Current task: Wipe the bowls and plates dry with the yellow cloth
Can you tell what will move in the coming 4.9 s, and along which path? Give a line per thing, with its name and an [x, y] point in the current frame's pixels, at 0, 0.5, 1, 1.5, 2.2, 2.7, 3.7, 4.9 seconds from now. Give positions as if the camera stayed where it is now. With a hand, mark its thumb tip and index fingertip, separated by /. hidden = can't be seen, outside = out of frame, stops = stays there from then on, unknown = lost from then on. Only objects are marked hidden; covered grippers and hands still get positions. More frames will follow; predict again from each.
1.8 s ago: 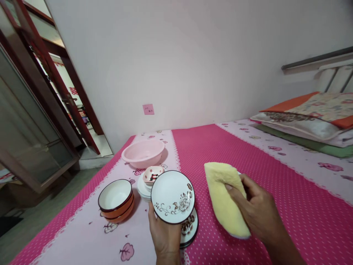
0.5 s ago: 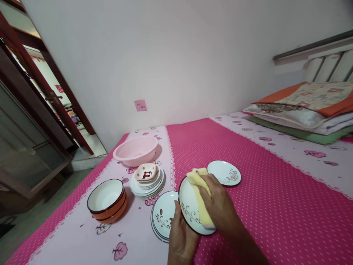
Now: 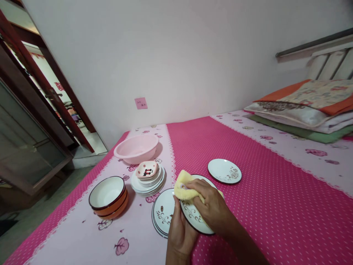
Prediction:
white floral plate with dark rim: [199, 205] [189, 202] [186, 203] [184, 198] [196, 204] [196, 206] [187, 203] [190, 209]
yellow cloth: [190, 188] [187, 202] [210, 191] [226, 190] [202, 199] [195, 203] [227, 184] [195, 192]
left hand: [178, 197]/[188, 187] [173, 194]/[188, 195] [163, 195]/[179, 187] [160, 195]/[170, 185] [175, 195]/[189, 188] [173, 192]/[189, 191] [162, 194]/[177, 186] [169, 193]/[185, 189]
right hand: [196, 197]/[182, 189] [191, 213]/[184, 224] [210, 205]/[208, 210] [228, 177]/[224, 173] [200, 189]/[192, 178] [194, 214]/[184, 218] [222, 189]/[214, 190] [187, 202]/[175, 196]

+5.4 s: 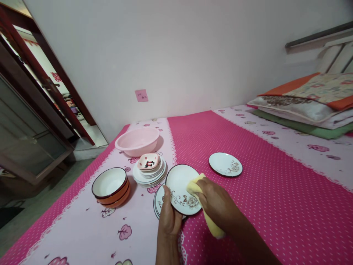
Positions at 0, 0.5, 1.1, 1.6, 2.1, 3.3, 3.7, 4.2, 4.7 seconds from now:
white floral plate with dark rim: [184, 190] [184, 190] [189, 190] [196, 195] [196, 195] [187, 193] [194, 190] [208, 180] [207, 188]
yellow cloth: [205, 202] [207, 206] [203, 179] [198, 183] [191, 193] [216, 199] [222, 198] [235, 193] [239, 200]
left hand: [167, 184]/[178, 176] [165, 185]/[180, 175] [167, 185]/[181, 176] [177, 184]/[191, 177] [170, 184]/[187, 182] [167, 186]/[178, 176] [177, 182]/[177, 176] [200, 199]/[195, 178] [200, 204]/[209, 182]
right hand: [201, 192]/[194, 192] [209, 177]/[200, 175] [206, 177]/[202, 166] [200, 180]/[193, 171] [194, 206]/[180, 202] [200, 176]/[197, 175] [205, 174]/[203, 172] [222, 169]/[220, 169] [217, 173]/[219, 177]

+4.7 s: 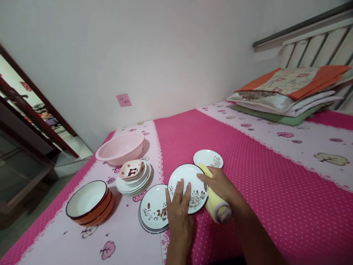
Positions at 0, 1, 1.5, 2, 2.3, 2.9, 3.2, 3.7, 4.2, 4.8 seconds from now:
white floral plate with dark rim: [188, 189] [187, 192] [180, 201] [171, 193] [161, 191] [164, 191] [175, 192] [180, 197] [183, 199] [162, 197]
yellow cloth: [216, 197] [175, 188] [179, 182] [187, 181] [187, 198] [171, 218] [187, 182] [188, 176] [177, 186] [165, 214]
left hand: [183, 207]/[190, 183] [175, 203]/[165, 186] [181, 201]/[173, 185] [169, 198]/[160, 183] [152, 194]/[150, 185] [139, 194]/[156, 180] [147, 192]/[161, 179] [154, 191]/[171, 178] [153, 194]/[165, 181] [133, 200]/[155, 185]
right hand: [195, 173]/[199, 176] [167, 212]/[154, 200] [179, 190]/[165, 177] [187, 176]/[181, 166] [184, 190]/[181, 184] [175, 207]/[168, 202] [188, 176]/[182, 166] [181, 182]/[172, 170] [167, 199]/[155, 193] [166, 231]/[151, 238]

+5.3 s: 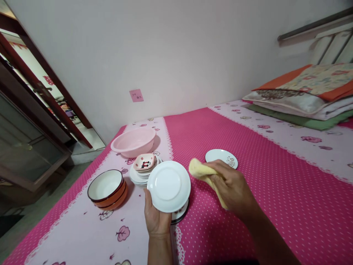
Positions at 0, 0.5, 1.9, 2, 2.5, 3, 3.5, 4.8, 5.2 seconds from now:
white floral plate with dark rim: [169, 186] [172, 187] [183, 189] [184, 189] [188, 190] [190, 191] [191, 192] [189, 190] [199, 194]
yellow cloth: [208, 179] [189, 187] [217, 210] [225, 181] [182, 197] [184, 191] [200, 180] [181, 215] [209, 179]
left hand: [145, 189]/[153, 174] [151, 187]/[162, 173] [163, 185]/[177, 177] [162, 185]/[176, 175] [164, 188]/[173, 184] unknown
right hand: [212, 173]/[201, 171] [192, 202]/[175, 199] [216, 175]/[208, 170] [233, 163]/[225, 159] [187, 205]/[174, 201] [182, 197]/[169, 191] [201, 173]/[196, 162] [175, 202]/[170, 200] [206, 165]/[206, 163]

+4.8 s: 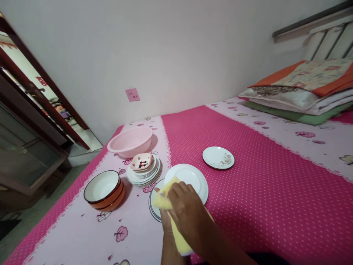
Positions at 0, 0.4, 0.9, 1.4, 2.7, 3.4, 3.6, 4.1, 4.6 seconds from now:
white floral plate with dark rim: [186, 188] [195, 192] [199, 195] [193, 193] [178, 186] [192, 179] [198, 173] [183, 179] [188, 181]
yellow cloth: [178, 213] [205, 177] [195, 180] [188, 194] [204, 199] [214, 193] [217, 189] [198, 194] [208, 174]
left hand: [163, 188]/[173, 186] [166, 186]/[188, 176] [170, 186]/[183, 178] [161, 185]/[178, 181] [165, 190]/[164, 176] [179, 182]/[169, 172] [192, 193]/[180, 170] [191, 187]/[182, 177] [192, 193]/[184, 177]
right hand: [172, 201]/[167, 200] [202, 164]/[202, 162] [186, 186]/[176, 178] [189, 204]/[172, 208] [195, 166]/[188, 170] [204, 162]/[200, 162] [207, 159]/[206, 159] [187, 168]/[190, 167] [206, 166]/[205, 159]

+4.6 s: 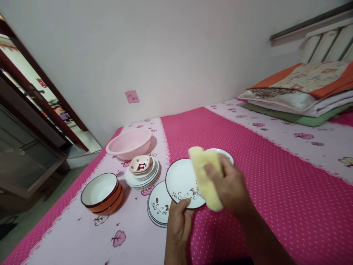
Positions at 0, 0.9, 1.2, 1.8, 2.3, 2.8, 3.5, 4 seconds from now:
white floral plate with dark rim: [186, 184] [189, 183] [185, 182] [192, 185] [196, 185] [180, 182] [173, 181] [176, 180]
yellow cloth: [206, 177] [206, 172] [198, 195] [202, 175] [191, 186] [207, 189] [213, 206] [203, 209]
left hand: [190, 196]/[182, 180] [195, 197]/[186, 178] [169, 187]/[180, 177] [175, 188]/[185, 178] [174, 189]/[183, 179] [162, 187]/[175, 176] [156, 188]/[165, 175] [162, 186]/[172, 175]
right hand: [205, 169]/[203, 162] [200, 178]/[192, 173] [196, 199]/[189, 199] [195, 176]/[192, 166] [185, 191]/[177, 193] [205, 192]/[200, 196] [197, 178]/[206, 190] [190, 180]/[190, 188]

